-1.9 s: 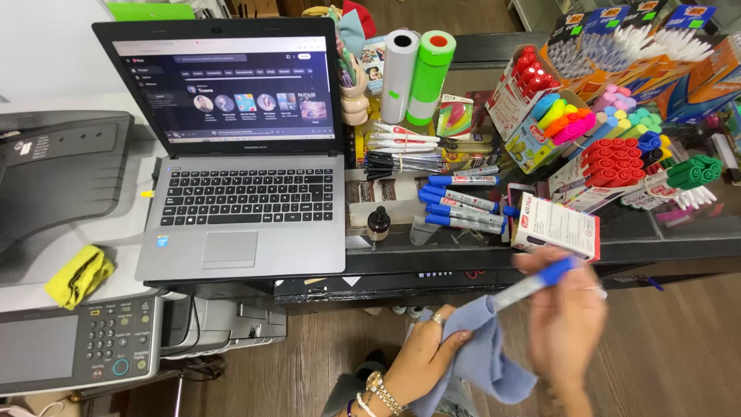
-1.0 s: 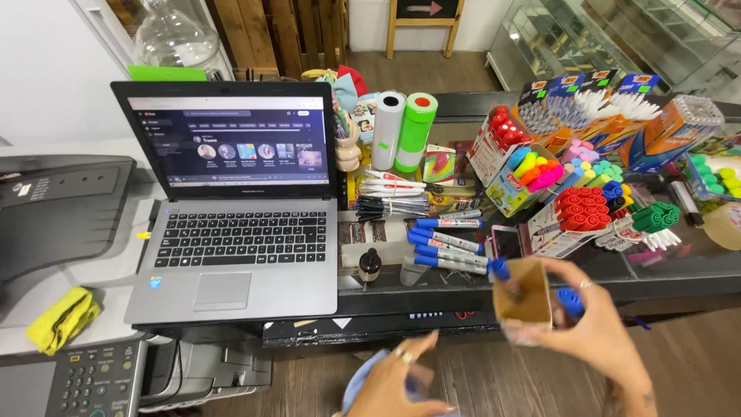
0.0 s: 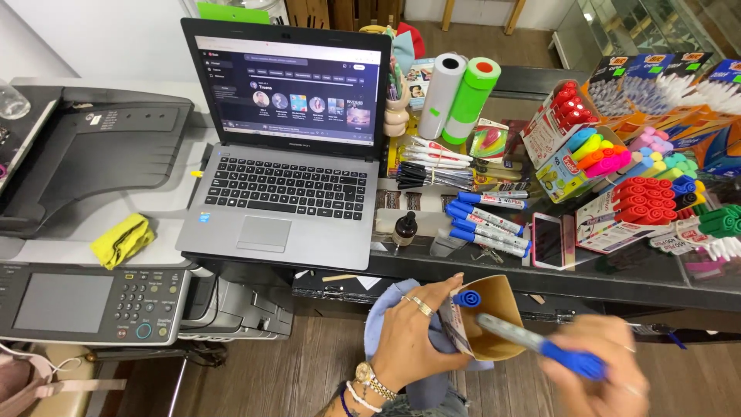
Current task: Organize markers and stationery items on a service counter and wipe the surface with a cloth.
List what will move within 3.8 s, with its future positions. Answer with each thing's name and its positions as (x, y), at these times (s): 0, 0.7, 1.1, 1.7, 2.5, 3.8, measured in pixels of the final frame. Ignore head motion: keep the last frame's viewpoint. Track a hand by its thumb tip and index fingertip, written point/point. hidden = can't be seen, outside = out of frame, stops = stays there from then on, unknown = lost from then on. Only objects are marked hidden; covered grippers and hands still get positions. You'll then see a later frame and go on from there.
white cardboard 411 Plus marker box: (484, 319) (475, 311) (475, 309) (475, 312) (476, 321) (460, 313)
blue-capped marker: (542, 345) (487, 306) (484, 305) (483, 309) (482, 317) (449, 300)
left hand: (469, 357)/(463, 282) (471, 361)/(453, 269) (464, 358)/(452, 268) (463, 361)/(450, 270) (462, 367)/(455, 280) (457, 356)/(432, 275)
right hand: (543, 361)/(556, 340) (490, 313)/(493, 294) (490, 310)/(494, 298) (491, 311)/(495, 302) (487, 322)/(495, 310) (626, 362)/(622, 390)

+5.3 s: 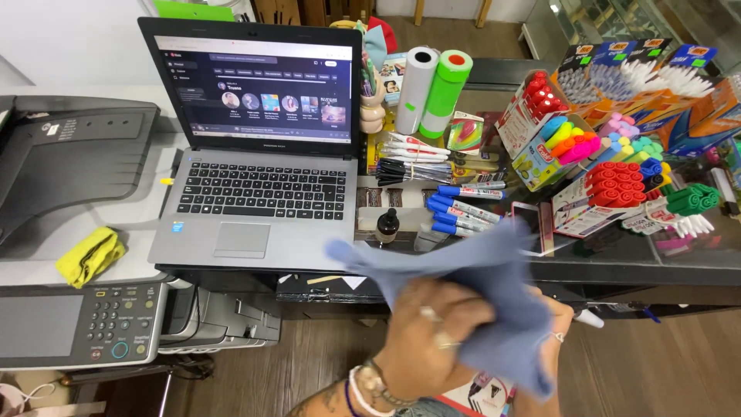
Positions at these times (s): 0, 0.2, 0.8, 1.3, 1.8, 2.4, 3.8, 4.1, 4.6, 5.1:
light blue cloth: (475, 290) (488, 277) (338, 297) (367, 302) (386, 308) (389, 322) (471, 303) (453, 334) (471, 362) (508, 336)
white cardboard 411 Plus marker box: (480, 392) (485, 397) (493, 322) (630, 269) (589, 232) stops
blue-capped marker: hidden hidden (502, 282) (634, 250) (592, 227) stops
blue-capped marker: (463, 222) (463, 222) (463, 222) (463, 222) (463, 222) (463, 222) (432, 278) (443, 280) (495, 312) (652, 305)
left hand: (496, 346)/(484, 327) (496, 364)/(501, 327) (335, 308)/(337, 296) (359, 318)/(357, 302) (383, 325)/(376, 309) (366, 302)/(378, 297) (443, 309)/(451, 287) (433, 304)/(456, 326) (460, 307)/(458, 336) (514, 302)/(482, 326)
right hand: (507, 333)/(537, 306) (505, 340)/(537, 311) (514, 322)/(550, 300) (626, 286)/(688, 282) (580, 256)/(631, 232) (487, 253)/(488, 236) (449, 351)/(448, 345) (563, 322)/(536, 322) (500, 321)/(490, 285) (705, 309)/(720, 298)

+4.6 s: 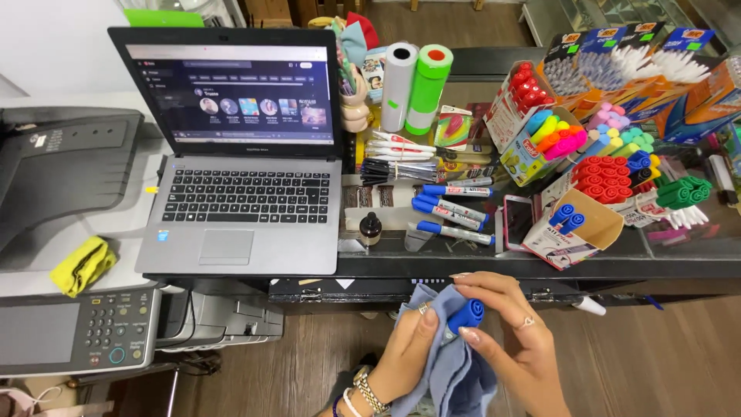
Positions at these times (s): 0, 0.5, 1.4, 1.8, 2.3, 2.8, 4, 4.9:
light blue cloth: (446, 365) (489, 335) (507, 204) (501, 209) (500, 209) (499, 208) (387, 310) (422, 275)
blue-capped marker: (465, 317) (627, 306) (610, 223) (614, 224) (598, 226) (594, 227) (585, 236) (585, 236)
blue-capped marker: (455, 233) (455, 233) (455, 233) (455, 233) (455, 233) (455, 233) (455, 233) (431, 291)
left hand: (432, 311)/(433, 339) (491, 303)/(459, 327) (581, 224)/(580, 212) (566, 240)/(575, 213) (574, 236)/(581, 206) (576, 236)/(583, 209) (372, 309)/(383, 301) (389, 273)/(427, 262)
right hand: (465, 329)/(457, 292) (678, 311)/(695, 298) (607, 227)/(622, 207) (609, 232)/(623, 210) (598, 232)/(601, 218) (584, 234)/(593, 218) (534, 261)/(550, 242) (441, 318)/(451, 298)

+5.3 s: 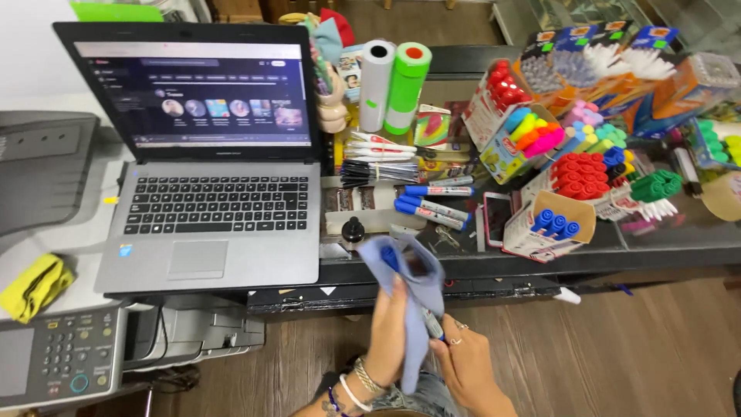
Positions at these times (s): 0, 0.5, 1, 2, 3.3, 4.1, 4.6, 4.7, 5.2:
light blue cloth: (411, 290) (421, 342) (427, 333) (387, 337) (369, 328) (380, 300) (398, 302) (406, 317) (444, 341)
blue-capped marker: (415, 299) (417, 291) (431, 306) (401, 233) stops
black-capped marker: (449, 182) (449, 182) (449, 182) (449, 182) (429, 242) (409, 337) (390, 286) (385, 274) (434, 282)
left hand: (400, 282)/(416, 277) (397, 304)/(417, 325) (395, 299)/(388, 330) (382, 322)/(387, 329) (340, 318)/(372, 315) (361, 297)/(386, 280) (382, 287)/(394, 290) (391, 295)/(406, 295) (432, 300)/(453, 314)
right hand: (436, 343)/(443, 346) (461, 326)/(449, 302) (448, 295)/(438, 281) (453, 205)/(446, 197) (444, 259)/(452, 239) (414, 341)/(420, 319) (424, 337)/(421, 322) (430, 334)/(436, 342) (514, 292)/(489, 278)

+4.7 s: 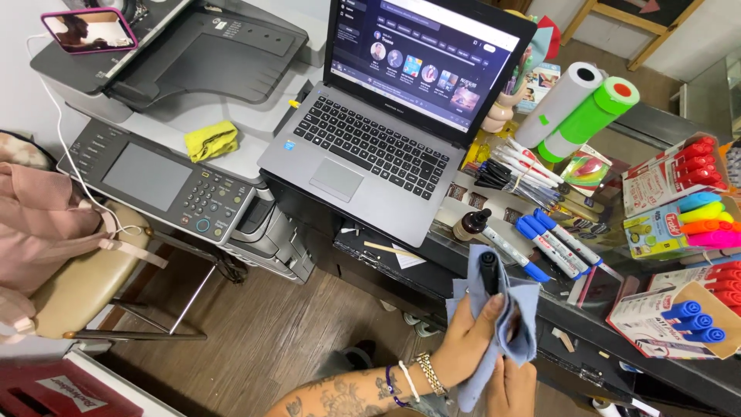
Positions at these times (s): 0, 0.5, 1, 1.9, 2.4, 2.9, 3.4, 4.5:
light blue cloth: (498, 324) (529, 365) outside (612, 350) (619, 320) (645, 339) (605, 344) (613, 297)
white cardboard 411 Plus marker box: (674, 322) (674, 322) (674, 322) (674, 322) (687, 318) (709, 324) (698, 324) (681, 318)
black-capped marker: (490, 278) (549, 308) (668, 389) outside (735, 350) (721, 348) (721, 351) (699, 346)
left hand: (497, 297)/(505, 306) (540, 323)/(546, 348) (653, 397)/(639, 382) (646, 362)/(683, 311) (628, 343)/(723, 332) (644, 353)/outside (647, 366)/(672, 306) (627, 317)/(693, 305)
right hand: (496, 355)/(494, 366) (636, 362)/(609, 335) (653, 392)/(663, 374) outside outside/(731, 329) (727, 348)/(715, 329) outside (677, 347)/(689, 323)

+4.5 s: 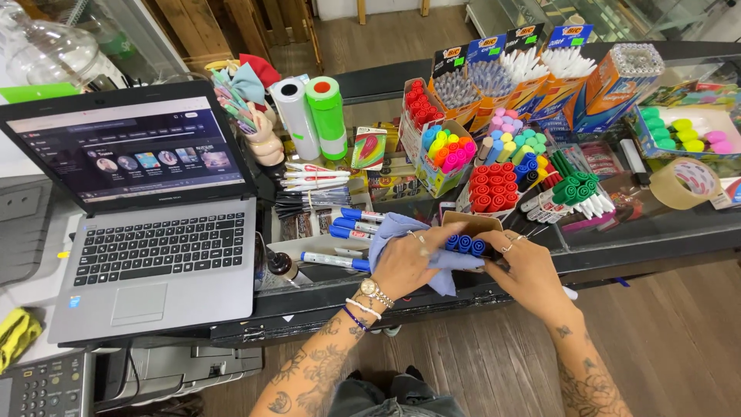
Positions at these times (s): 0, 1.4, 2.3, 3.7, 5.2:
light blue cloth: (419, 253) (396, 241) (397, 255) (364, 327) (341, 271)
white cardboard 411 Plus marker box: (470, 237) (447, 226) (446, 227) (430, 217) (430, 217)
blue-capped marker: (336, 261) (336, 261) (336, 261) (336, 261) (430, 285)
black-capped marker: (491, 251) (467, 240) (470, 236) (459, 217) hidden
left hand: (443, 258)/(463, 227) (424, 242)/(438, 225) (421, 257)/(430, 205) (347, 316)/(351, 297) (314, 255)/(327, 247)
right hand: (482, 260)/(477, 237) (451, 247)/(448, 228) (454, 245)/(452, 238) (375, 254)/(381, 247) (442, 250)/(433, 254)

